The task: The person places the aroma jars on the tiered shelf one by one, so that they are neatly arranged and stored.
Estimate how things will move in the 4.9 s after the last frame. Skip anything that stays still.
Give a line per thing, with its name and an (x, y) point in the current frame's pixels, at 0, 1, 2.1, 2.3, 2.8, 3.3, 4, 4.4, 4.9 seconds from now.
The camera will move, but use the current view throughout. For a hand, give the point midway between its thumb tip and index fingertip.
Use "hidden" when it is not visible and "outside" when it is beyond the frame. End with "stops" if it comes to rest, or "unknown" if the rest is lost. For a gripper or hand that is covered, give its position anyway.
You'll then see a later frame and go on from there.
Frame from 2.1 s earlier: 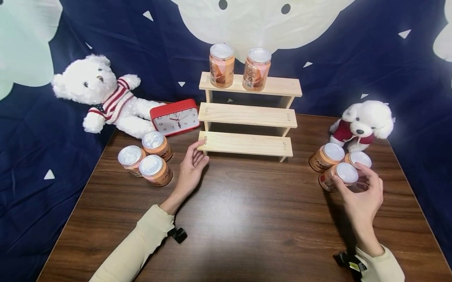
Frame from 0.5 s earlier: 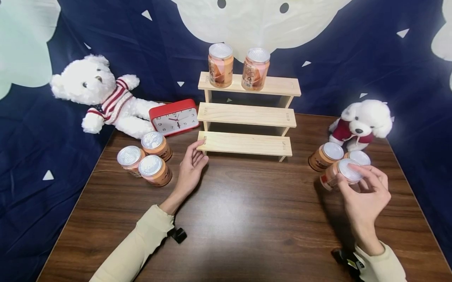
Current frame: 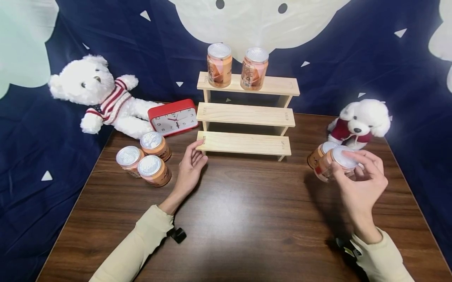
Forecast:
orange aroma jar with silver lid: (335, 163) (320, 130) (302, 97) (300, 92) (296, 82) (292, 79) (286, 73) stops
right hand: (336, 159) (321, 120) (299, 85) (297, 80) (292, 70) (289, 68) (282, 60) stops

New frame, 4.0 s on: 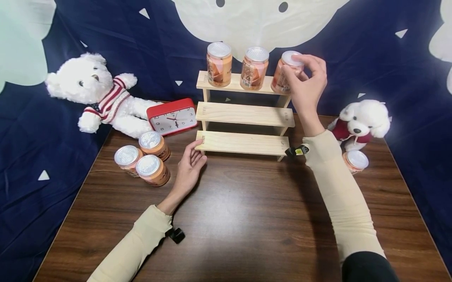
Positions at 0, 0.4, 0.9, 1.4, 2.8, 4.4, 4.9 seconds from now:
right hand: (282, 60) (281, 57) (281, 57) (290, 58) (312, 92) (337, 134) (352, 143)

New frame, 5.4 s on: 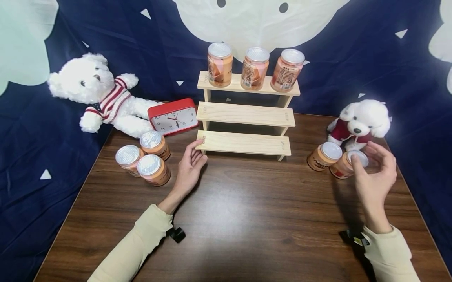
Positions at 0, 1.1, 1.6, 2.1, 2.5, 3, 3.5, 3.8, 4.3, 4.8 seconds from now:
orange aroma jar with silver lid: (349, 164) (349, 164) (353, 162) (372, 155) (373, 148) (349, 142) (323, 142) (311, 139) (291, 138) (273, 135)
right hand: (357, 150) (350, 158) (356, 156) (375, 149) (379, 139) (355, 138) (326, 135) (312, 133) (289, 131) (268, 129)

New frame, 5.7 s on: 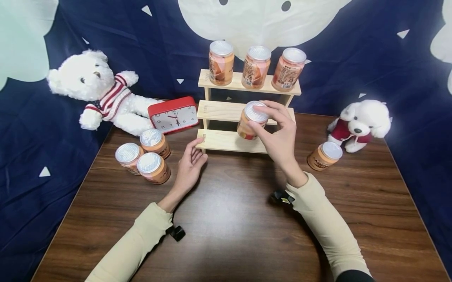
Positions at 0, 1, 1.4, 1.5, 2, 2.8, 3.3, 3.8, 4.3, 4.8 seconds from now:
orange aroma jar with silver lid: (252, 121) (233, 111) (230, 108) (229, 106) (224, 102) (219, 98) stops
right hand: (246, 113) (224, 102) (221, 96) (220, 95) (216, 93) (211, 90) (213, 89) (230, 88) (249, 94) (267, 104)

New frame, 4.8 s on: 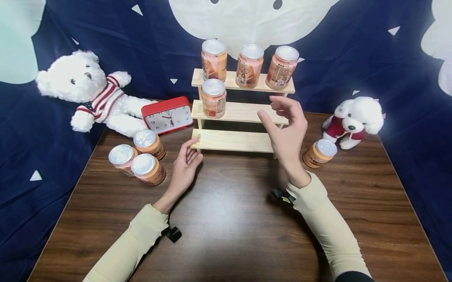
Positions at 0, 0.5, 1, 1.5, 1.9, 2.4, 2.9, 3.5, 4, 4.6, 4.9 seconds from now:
orange aroma jar with silver lid: (320, 154) (320, 154) (320, 154) (320, 154) (320, 154) (320, 154) (320, 154) (320, 155) (319, 155) (319, 149) (314, 143)
right hand: (260, 103) (291, 110) (311, 118) (322, 123) (324, 127) (321, 135) (317, 142) (316, 146) (316, 145) (316, 139) (312, 132)

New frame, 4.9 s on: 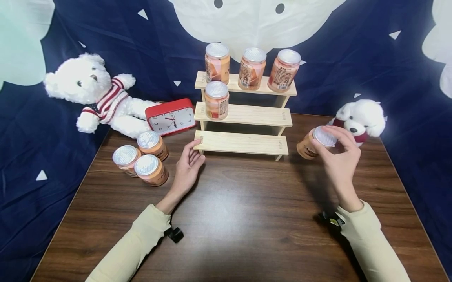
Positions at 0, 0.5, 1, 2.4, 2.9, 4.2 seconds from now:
orange aroma jar with silver lid: (316, 143) (302, 133) (289, 124) (258, 107) (252, 103) (248, 104)
right hand: (314, 134) (298, 123) (284, 114) (249, 95) (245, 93) (240, 92)

